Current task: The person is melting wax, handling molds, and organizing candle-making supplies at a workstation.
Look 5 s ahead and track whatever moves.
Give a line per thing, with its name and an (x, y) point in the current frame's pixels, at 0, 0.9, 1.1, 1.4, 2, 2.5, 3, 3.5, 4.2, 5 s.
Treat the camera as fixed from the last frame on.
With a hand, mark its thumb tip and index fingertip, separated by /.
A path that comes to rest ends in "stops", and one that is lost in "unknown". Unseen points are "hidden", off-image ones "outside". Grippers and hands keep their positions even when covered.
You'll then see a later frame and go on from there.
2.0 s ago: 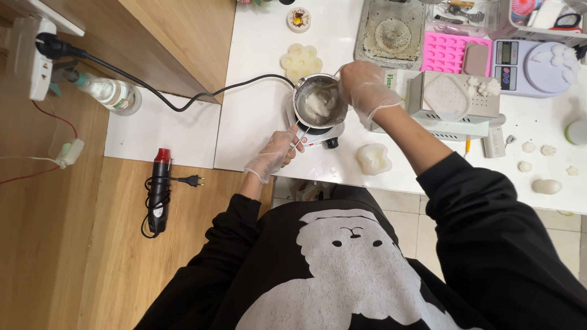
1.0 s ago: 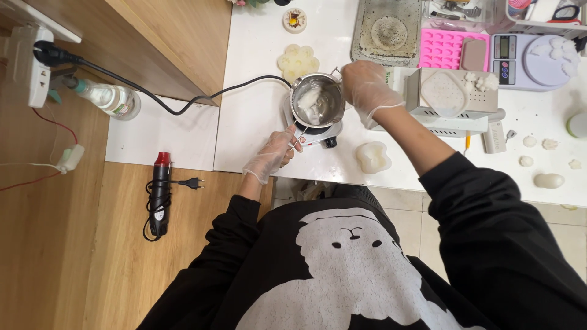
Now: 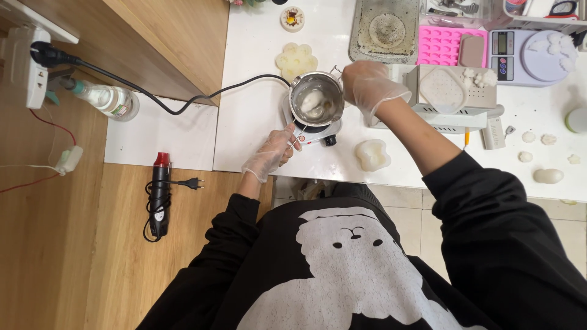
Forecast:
thin gold stirring spoon: (331, 101) (319, 88) (317, 95) (315, 108) (329, 98) (327, 94) (325, 91) (323, 91) (325, 93) (332, 95)
right hand: (344, 94)/(349, 90) (335, 76)/(340, 76) (327, 78)/(332, 78) (322, 108)/(326, 105) (342, 95)/(346, 94) (343, 94)/(351, 96) (335, 99)/(341, 97) (334, 99)/(331, 97) (330, 94)/(338, 96) (352, 89)/(359, 85)

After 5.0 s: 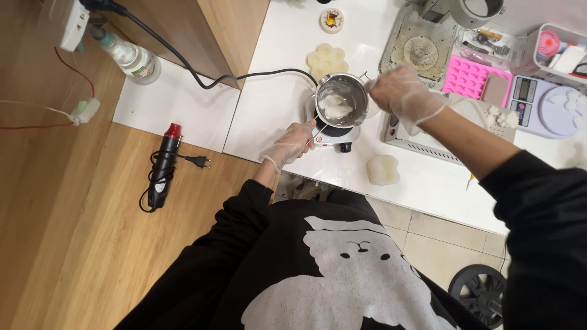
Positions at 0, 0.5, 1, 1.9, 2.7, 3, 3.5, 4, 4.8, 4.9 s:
thin gold stirring spoon: (358, 99) (360, 105) (361, 105) (361, 113) (361, 117) (363, 109) (362, 109) (352, 113) (365, 94) (358, 98)
right hand: (378, 97)/(386, 95) (384, 100)/(391, 103) (389, 96)/(392, 103) (382, 107)/(390, 109) (385, 112)/(391, 115) (395, 104)/(400, 105) (397, 109)/(402, 107) (367, 118)/(377, 128) (378, 106)/(379, 113) (365, 108)/(366, 110)

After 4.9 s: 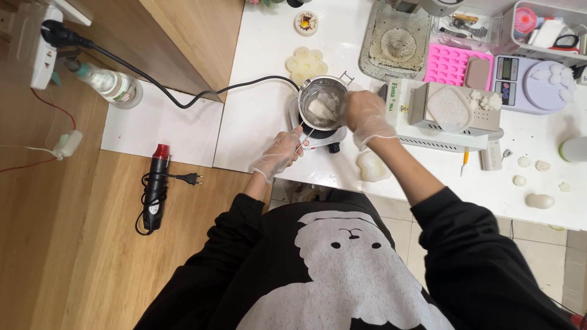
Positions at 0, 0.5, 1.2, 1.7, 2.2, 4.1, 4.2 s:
small steel melting pot with wire handle: (324, 104) (327, 102) (329, 104) (328, 104) (324, 103) (262, 144) (262, 144)
thin gold stirring spoon: (338, 99) (331, 100) (344, 98) (338, 95) (325, 99) hidden (317, 86)
left hand: (300, 124)/(298, 150) (300, 123)/(298, 148) (300, 124)/(296, 150) (299, 123)/(295, 149) (297, 124)/(293, 150) (212, 236)/(226, 224) (203, 243)/(217, 224)
right hand: (344, 108)/(346, 110) (339, 109)/(341, 113) (352, 107)/(351, 106) (346, 103)/(345, 103) (333, 108)/(330, 106) unknown

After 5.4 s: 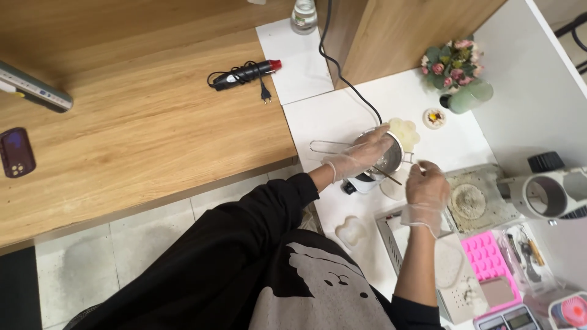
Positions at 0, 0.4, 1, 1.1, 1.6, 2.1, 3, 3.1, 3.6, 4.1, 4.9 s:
small steel melting pot with wire handle: (379, 154) (379, 154) (379, 154) (379, 154) (379, 154) (379, 154) (374, 187) stops
thin gold stirring spoon: (386, 174) (373, 165) (362, 156) (359, 155) (367, 162) (373, 192) (392, 200) (390, 199) (372, 193) (372, 186) (371, 179)
left hand: (386, 146)/(392, 129) (373, 146)/(375, 142) (275, 168)/(279, 172) (274, 174)/(278, 177) (304, 168)/(307, 171) (332, 172)/(331, 164) (340, 167)/(326, 183) (339, 164)/(325, 179) stops
right hand: (416, 166)/(421, 163) (355, 173)/(362, 180) (381, 161)/(381, 157) (381, 159)/(381, 155) (379, 167)/(378, 167) (370, 206)/(373, 195) (391, 205)/(391, 199) (389, 210)/(389, 206) (381, 205)/(377, 199) (373, 191)/(371, 186) (381, 185)/(376, 183)

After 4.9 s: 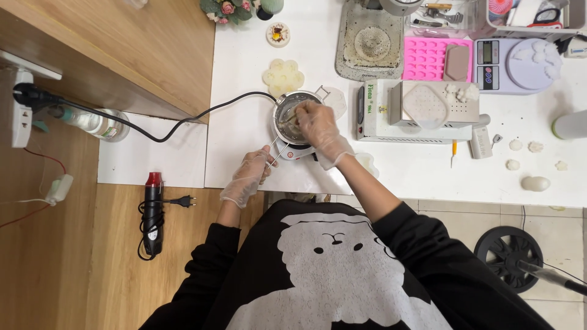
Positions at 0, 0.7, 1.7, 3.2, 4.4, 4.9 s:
thin gold stirring spoon: (290, 119) (297, 112) (314, 111) (307, 125) (318, 128) (311, 134)
right hand: (300, 110)/(297, 113) (303, 105)/(300, 107) (319, 106)/(315, 104) (320, 125)/(316, 122) (330, 115)/(326, 118) (323, 127)/(318, 128)

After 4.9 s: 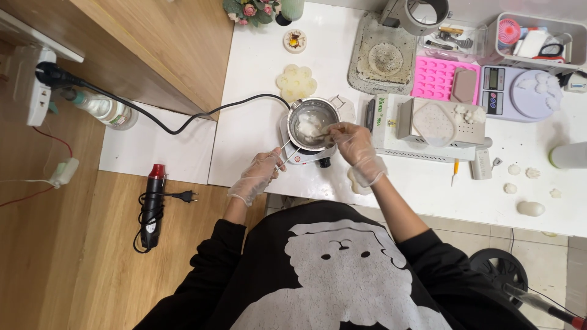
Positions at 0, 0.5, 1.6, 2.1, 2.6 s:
small steel melting pot with wire handle: (313, 124) (313, 124) (313, 125) (310, 128) (299, 122)
thin gold stirring spoon: (322, 136) (328, 129) (323, 138) (330, 130) (323, 121)
left hand: (278, 146)/(282, 171) (279, 146)/(282, 171) (279, 148)/(283, 173) (274, 151)/(283, 168) (242, 158)/(250, 162)
right hand: (334, 131)/(329, 131) (342, 126)/(337, 125) (334, 137)/(329, 135) (335, 127)/(347, 119) (354, 115)/(362, 107)

